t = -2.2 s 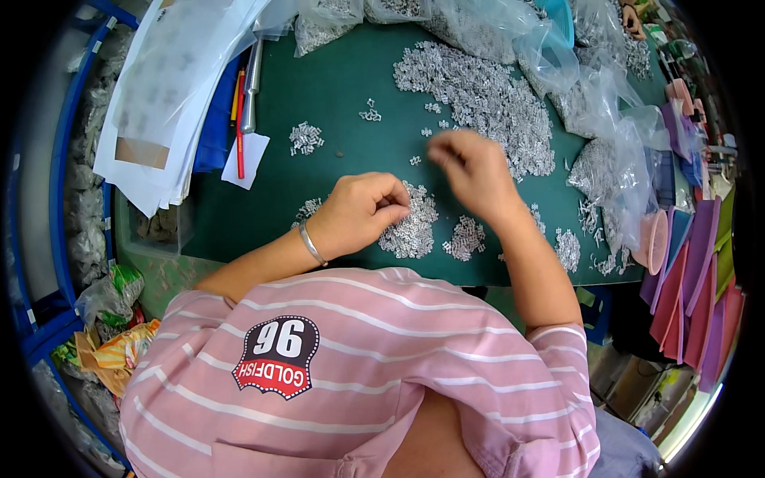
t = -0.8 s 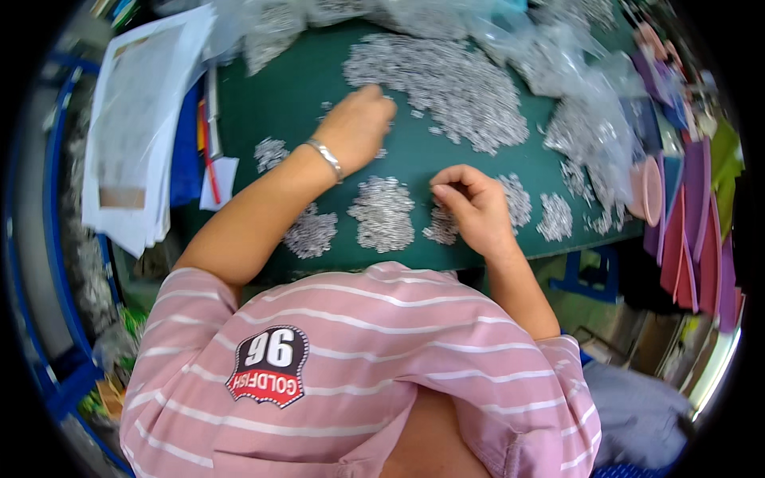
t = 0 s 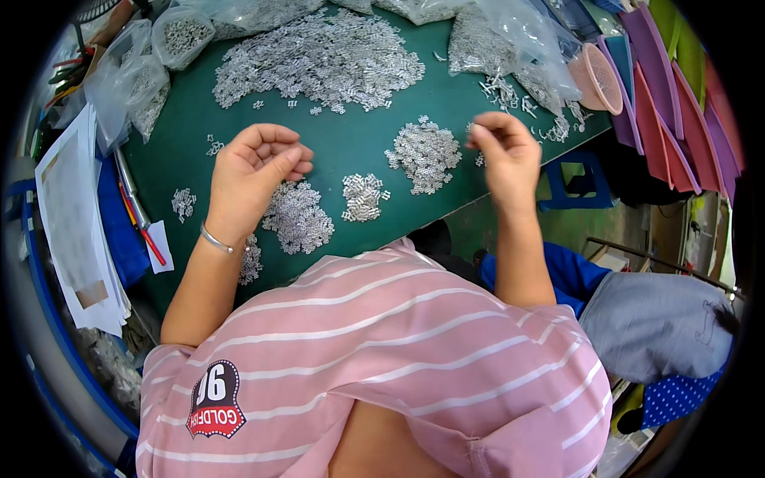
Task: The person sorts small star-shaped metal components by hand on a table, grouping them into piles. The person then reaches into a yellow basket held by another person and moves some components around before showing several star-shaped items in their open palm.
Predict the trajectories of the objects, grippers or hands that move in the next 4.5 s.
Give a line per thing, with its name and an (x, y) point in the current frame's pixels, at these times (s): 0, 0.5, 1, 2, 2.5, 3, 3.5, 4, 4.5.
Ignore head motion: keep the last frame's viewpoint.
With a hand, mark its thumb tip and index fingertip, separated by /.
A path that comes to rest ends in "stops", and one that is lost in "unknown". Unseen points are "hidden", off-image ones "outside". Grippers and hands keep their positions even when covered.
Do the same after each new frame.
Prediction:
left hand: (296, 150)/(296, 137) (255, 159)/(255, 150) (235, 176)/(235, 168) (233, 178)/(233, 170) (233, 179)/(233, 171) (231, 185)/(231, 177) (232, 186)/(232, 177) (231, 188)/(231, 180) (223, 184)/(223, 175)
right hand: (469, 131)/(470, 122) (448, 140)/(444, 133) (360, 115)/(356, 112) (308, 209)/(300, 206) (426, 143)/(424, 137) (339, 140)/(336, 134) (310, 205)/(305, 201) (328, 108)/(321, 106) (429, 126)/(428, 121)

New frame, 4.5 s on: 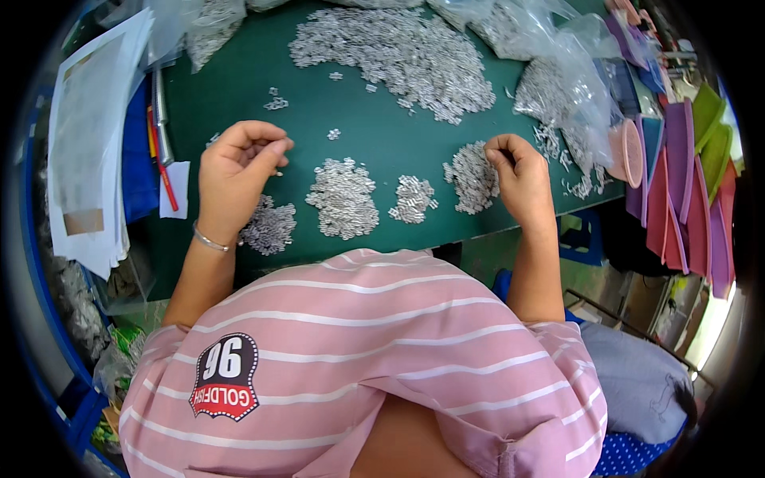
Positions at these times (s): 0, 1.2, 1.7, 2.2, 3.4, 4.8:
left hand: (279, 142)/(281, 134) (266, 150)/(267, 141) (295, 145)/(296, 135) (279, 110)/(279, 103) (255, 116)/(255, 104) (267, 116)/(266, 106)
right hand: (487, 154)/(487, 149) (317, 184)/(311, 178) (421, 113)/(424, 110) (381, 70)/(369, 65) (498, 127)/(501, 121) (410, 129)/(403, 122)

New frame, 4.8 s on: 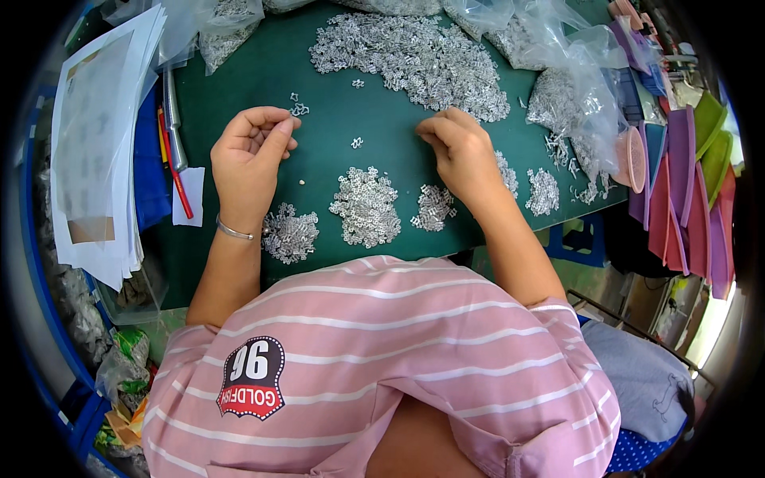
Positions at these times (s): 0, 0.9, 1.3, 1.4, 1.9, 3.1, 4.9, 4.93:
right hand: (429, 137)/(423, 131) (376, 155)/(376, 146) (553, 184)/(553, 178) (543, 171)/(542, 166) (453, 137)/(436, 119) (386, 183)/(380, 175) (392, 144)/(394, 141) (392, 149)/(393, 145)

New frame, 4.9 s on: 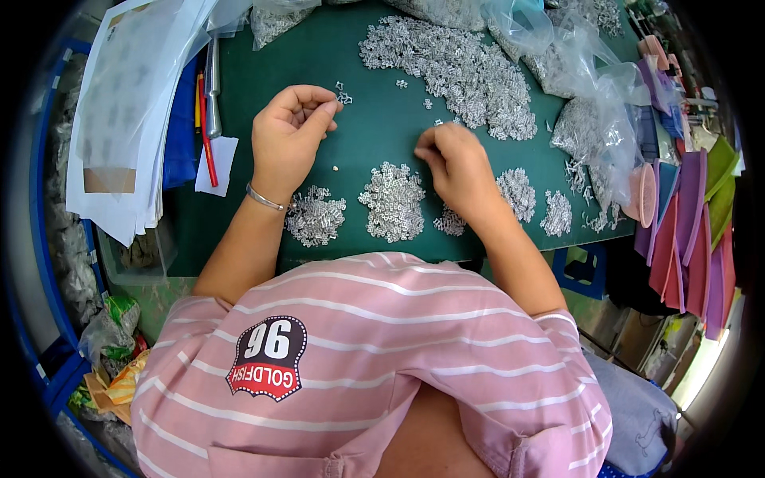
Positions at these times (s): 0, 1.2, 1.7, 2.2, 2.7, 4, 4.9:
right hand: (425, 151)/(427, 148) (436, 107)/(439, 103) (439, 156)/(435, 150) (526, 199)/(529, 195) (455, 169)/(455, 163) (409, 115)/(404, 110) (459, 143)/(464, 141)

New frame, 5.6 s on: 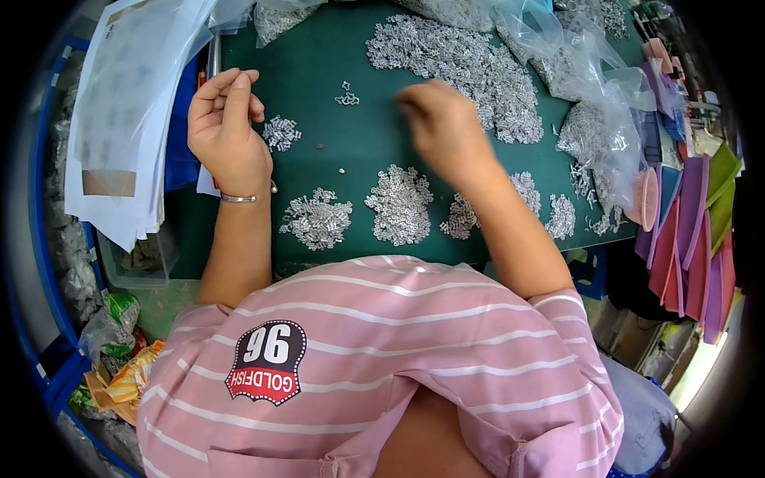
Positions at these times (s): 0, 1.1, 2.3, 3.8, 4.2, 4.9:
bunch of star-shaped metal components: (347, 97) (347, 97) (347, 97) (334, 83) (343, 90) (362, 106)
left hand: (239, 78)/(235, 69) (273, 80)/(269, 71) (355, 104)/(350, 72) (352, 90)/(344, 84) (352, 97)/(344, 92) (366, 83)/(379, 88)
right hand: (409, 109)/(406, 101) (416, 95)/(390, 72) (429, 97)/(433, 92) (426, 78)/(421, 72) (424, 79)/(423, 74) (426, 74)/(421, 68)

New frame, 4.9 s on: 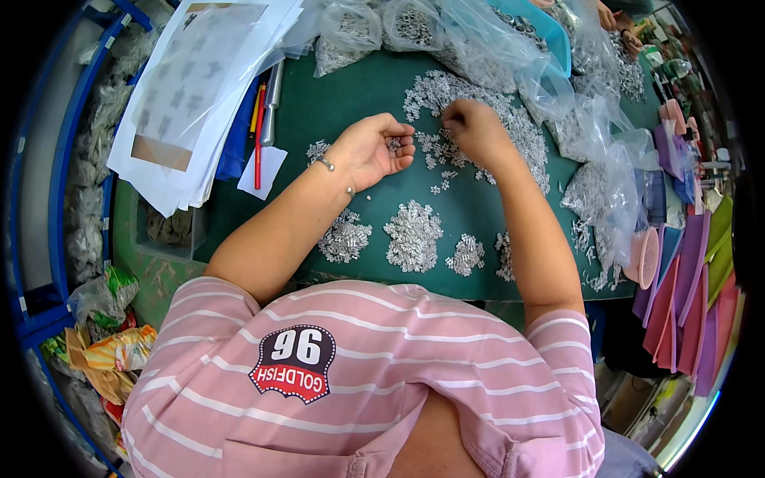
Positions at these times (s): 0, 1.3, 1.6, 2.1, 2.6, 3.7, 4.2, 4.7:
bunch of star-shaped metal components: (393, 145) (409, 150) (410, 150) (387, 143) (387, 147) hidden (398, 149) (407, 161)
left hand: (399, 126)/(409, 132) (399, 122)/(420, 135) (400, 127)/(419, 134) (386, 136)/(398, 123) (384, 144)/(397, 129) (360, 125)/(409, 127) (358, 126)/(408, 125) (379, 118)/(433, 117)
right hand: (451, 125)/(447, 119) (444, 129)/(445, 123) (456, 137)/(451, 129) (460, 165)/(459, 155) (458, 140)/(452, 138) (384, 163)/(377, 149) (383, 196)/(369, 169) (459, 187)/(473, 159)

